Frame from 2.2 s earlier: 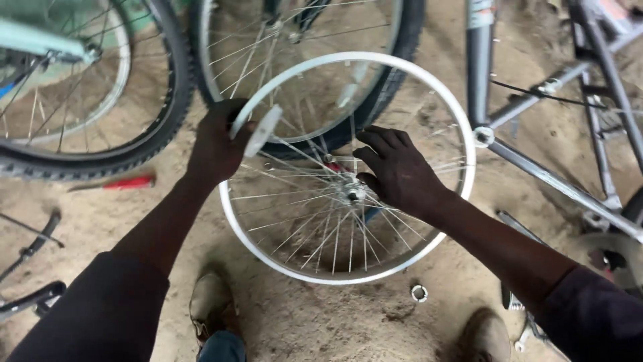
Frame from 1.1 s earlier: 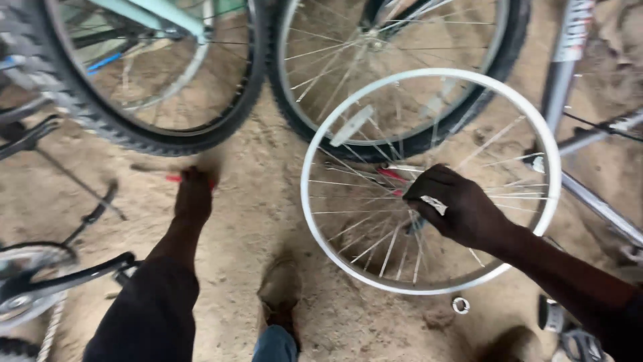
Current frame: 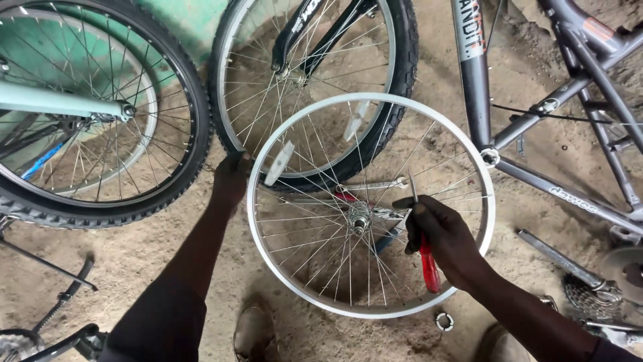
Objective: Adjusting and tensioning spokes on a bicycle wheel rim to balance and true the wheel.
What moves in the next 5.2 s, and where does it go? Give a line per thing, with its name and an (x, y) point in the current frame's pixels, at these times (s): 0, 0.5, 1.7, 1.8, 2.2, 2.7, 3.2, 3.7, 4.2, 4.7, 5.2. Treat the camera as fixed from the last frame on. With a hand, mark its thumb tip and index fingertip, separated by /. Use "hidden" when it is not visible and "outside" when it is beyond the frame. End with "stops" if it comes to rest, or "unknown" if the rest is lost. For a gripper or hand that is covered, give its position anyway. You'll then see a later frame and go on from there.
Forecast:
silver spoked wheel rim without tire: (370, 207) (368, 239) (374, 250) (374, 251) (371, 246) (375, 245) (376, 245) stops
red-handled screwdriver: (424, 241) hidden (470, 282) (470, 285) (464, 284) (459, 287) (454, 285) (458, 278) (471, 277) stops
left hand: (248, 154)/(252, 162) (328, 177)/(324, 170) (363, 207)/(355, 194) (362, 206)/(356, 193) (360, 202)/(349, 189) (357, 206)/(352, 191) (359, 207)/(353, 188) (363, 208)/(357, 187) stops
right hand: (417, 205)/(402, 203) (407, 191)/(402, 191) (391, 210)/(382, 203) (392, 212)/(382, 203) (386, 211)/(377, 200) (383, 217)/(369, 207) (387, 225)/(370, 208) (385, 219)/(369, 210) (390, 218)/(375, 212) (386, 215)/(376, 212) (390, 220)/(374, 216)

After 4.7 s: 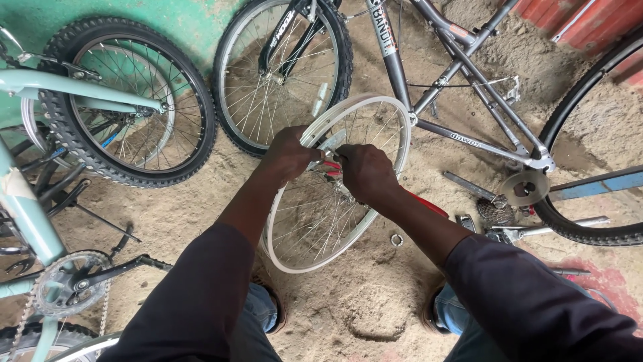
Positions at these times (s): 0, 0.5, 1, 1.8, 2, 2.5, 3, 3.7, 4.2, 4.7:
red-handled screwdriver: (399, 189) (397, 185) (394, 184) (398, 187) (401, 190) (375, 199) (373, 193) (371, 190) (372, 190) (390, 185)

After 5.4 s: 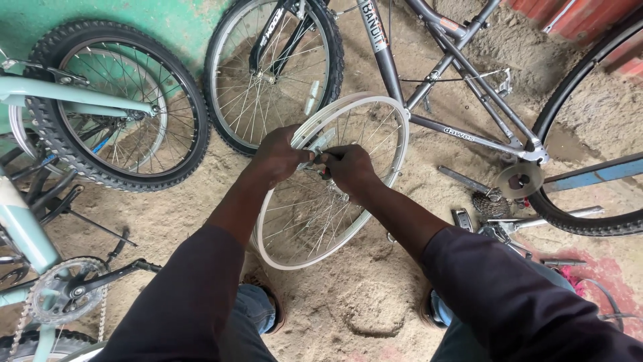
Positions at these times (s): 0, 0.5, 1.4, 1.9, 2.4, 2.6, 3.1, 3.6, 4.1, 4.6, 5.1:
silver spoked wheel rim without tire: (334, 182) (333, 182) (332, 182) (334, 181) (332, 183) (332, 183) (335, 181) (331, 180) (330, 170) (324, 149) (320, 154)
red-handled screwdriver: (364, 181) (362, 180) (362, 178) (368, 207) (365, 186) (363, 185) (384, 191) (381, 198) (357, 189) (349, 148) (342, 154)
left hand: (317, 159)/(313, 140) (318, 158)/(318, 145) (315, 153)/(308, 153) (310, 151)/(306, 151) (308, 151)/(303, 152) (308, 151)/(303, 153) (309, 152)/(305, 153) (306, 151)/(302, 152) (301, 139)/(296, 140) (284, 128)/(282, 133) (287, 129)/(284, 134)
right hand: (326, 157)/(325, 155) (325, 161)/(324, 160) (330, 159)/(326, 158) (326, 159)/(323, 159) (329, 160)/(325, 160) (328, 160)/(323, 158) (326, 161)/(322, 164) (340, 145)/(332, 145) (338, 179)/(340, 181) (364, 175)/(357, 149) (365, 171)/(348, 155)

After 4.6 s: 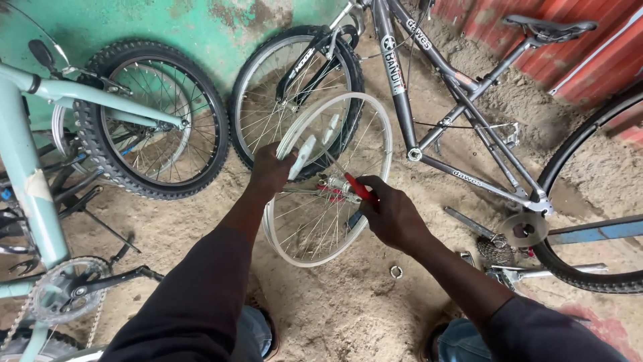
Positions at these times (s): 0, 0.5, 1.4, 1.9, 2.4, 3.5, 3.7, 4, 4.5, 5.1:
red-handled screwdriver: (352, 181) (345, 185) (347, 182) (340, 188) (340, 192) (343, 191) (342, 200) (344, 186) (341, 194) (344, 186)
right hand: (364, 207)/(359, 183) (364, 202)/(351, 187) (364, 197)/(357, 183) (356, 203)/(348, 201) (351, 212)/(346, 197) (358, 208)/(354, 192) (358, 212)/(349, 197) (358, 202)/(360, 192) (356, 203)/(355, 198) (358, 197)/(351, 191)

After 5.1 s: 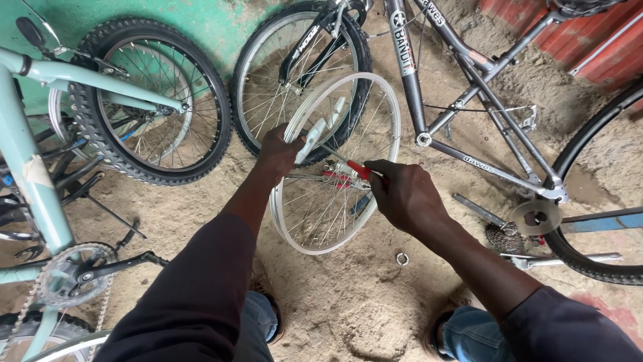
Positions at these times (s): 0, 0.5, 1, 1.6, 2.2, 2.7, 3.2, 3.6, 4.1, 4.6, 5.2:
red-handled screwdriver: (358, 168) (352, 169) (354, 169) (349, 174) (341, 179) (341, 178) (338, 178) (336, 178) (342, 176) (342, 176) (358, 169)
right hand: (372, 180)/(365, 173) (371, 179)/(362, 174) (374, 177)/(366, 174) (364, 181)/(355, 174) (348, 192)/(343, 178) (353, 184)/(345, 175) (348, 188)/(341, 179) (348, 190)/(339, 183) (351, 188)/(348, 180) (351, 187)/(346, 180) (367, 180)/(362, 176)

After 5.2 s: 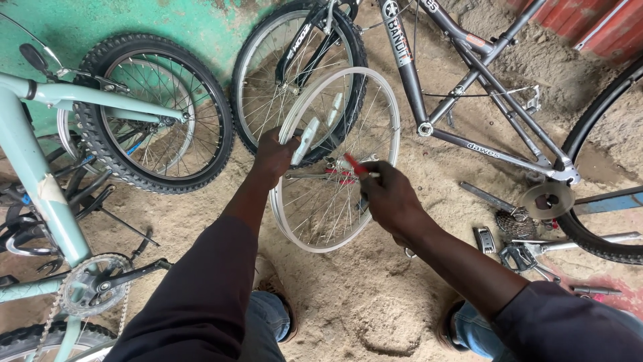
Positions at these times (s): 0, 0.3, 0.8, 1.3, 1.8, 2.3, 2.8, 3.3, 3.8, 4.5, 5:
silver spoked wheel rim without tire: (335, 161) (366, 169) (391, 187) (412, 194) (412, 196) (350, 177) (339, 154) (331, 162) (336, 170) (335, 166) (332, 155)
red-handled screwdriver: (356, 167) (391, 149) (415, 127) (423, 119) (398, 130) (417, 99) (400, 112) (382, 123) (374, 134) (399, 126) (417, 229)
left hand: (299, 141)/(298, 138) (364, 160)/(356, 149) (377, 154)/(388, 148) (367, 142)/(367, 119) (378, 163)/(371, 137) (348, 144)/(353, 128) (336, 144)/(330, 122) (339, 140)/(337, 122) (324, 135)/(314, 120) (317, 131)/(307, 117) (312, 133)/(303, 116)
right hand: (365, 177)/(361, 173) (372, 149)/(385, 154) (379, 148)/(404, 142) (414, 161)/(431, 143) (422, 177)/(422, 154) (415, 121)/(440, 109) (389, 133)/(405, 129) (377, 154)/(384, 143) (380, 162)/(379, 151) (398, 150)/(402, 147) (437, 230)/(440, 232)

